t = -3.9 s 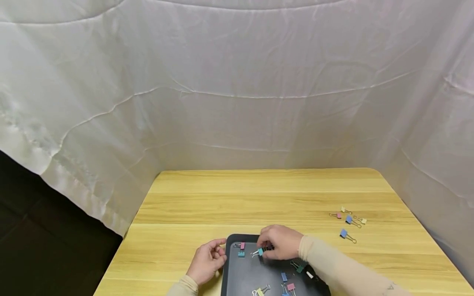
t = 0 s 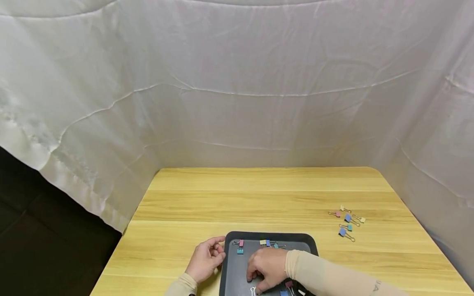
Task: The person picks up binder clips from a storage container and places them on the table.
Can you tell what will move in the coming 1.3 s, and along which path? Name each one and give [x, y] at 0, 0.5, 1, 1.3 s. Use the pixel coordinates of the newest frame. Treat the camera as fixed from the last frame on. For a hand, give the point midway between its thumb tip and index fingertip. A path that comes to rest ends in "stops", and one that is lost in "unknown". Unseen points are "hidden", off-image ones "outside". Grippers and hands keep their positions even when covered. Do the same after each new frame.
yellow binder clip: hidden [258, 291] [258, 287] [255, 277]
right hand: [254, 286] outside [258, 289] [254, 280]

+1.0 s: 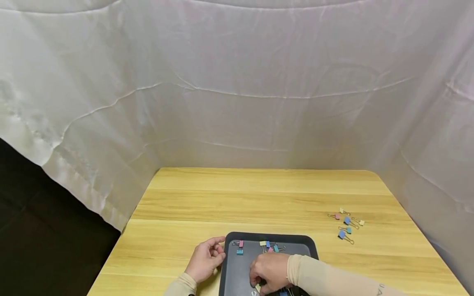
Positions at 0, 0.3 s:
yellow binder clip: [258, 288] [255, 278]
right hand: [258, 290] [254, 280]

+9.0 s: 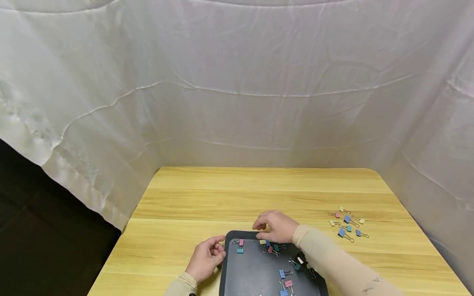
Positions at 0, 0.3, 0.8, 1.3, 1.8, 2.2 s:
teal binder clip: [240, 251] [240, 251] [240, 252] [237, 262] [237, 268] [234, 279]
right hand: [256, 233] [243, 245] [239, 257] [237, 265] [237, 271] [236, 282]

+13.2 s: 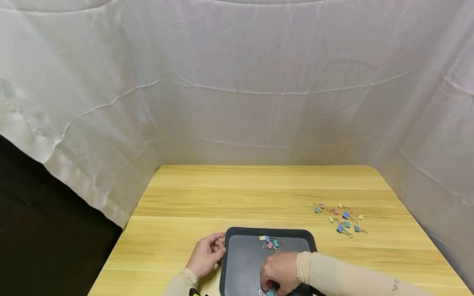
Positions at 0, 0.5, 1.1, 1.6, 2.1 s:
pink binder clip: hidden hidden [270, 289] [264, 279] [261, 251]
right hand: [273, 293] [272, 294] [270, 288] [264, 279] [262, 252]

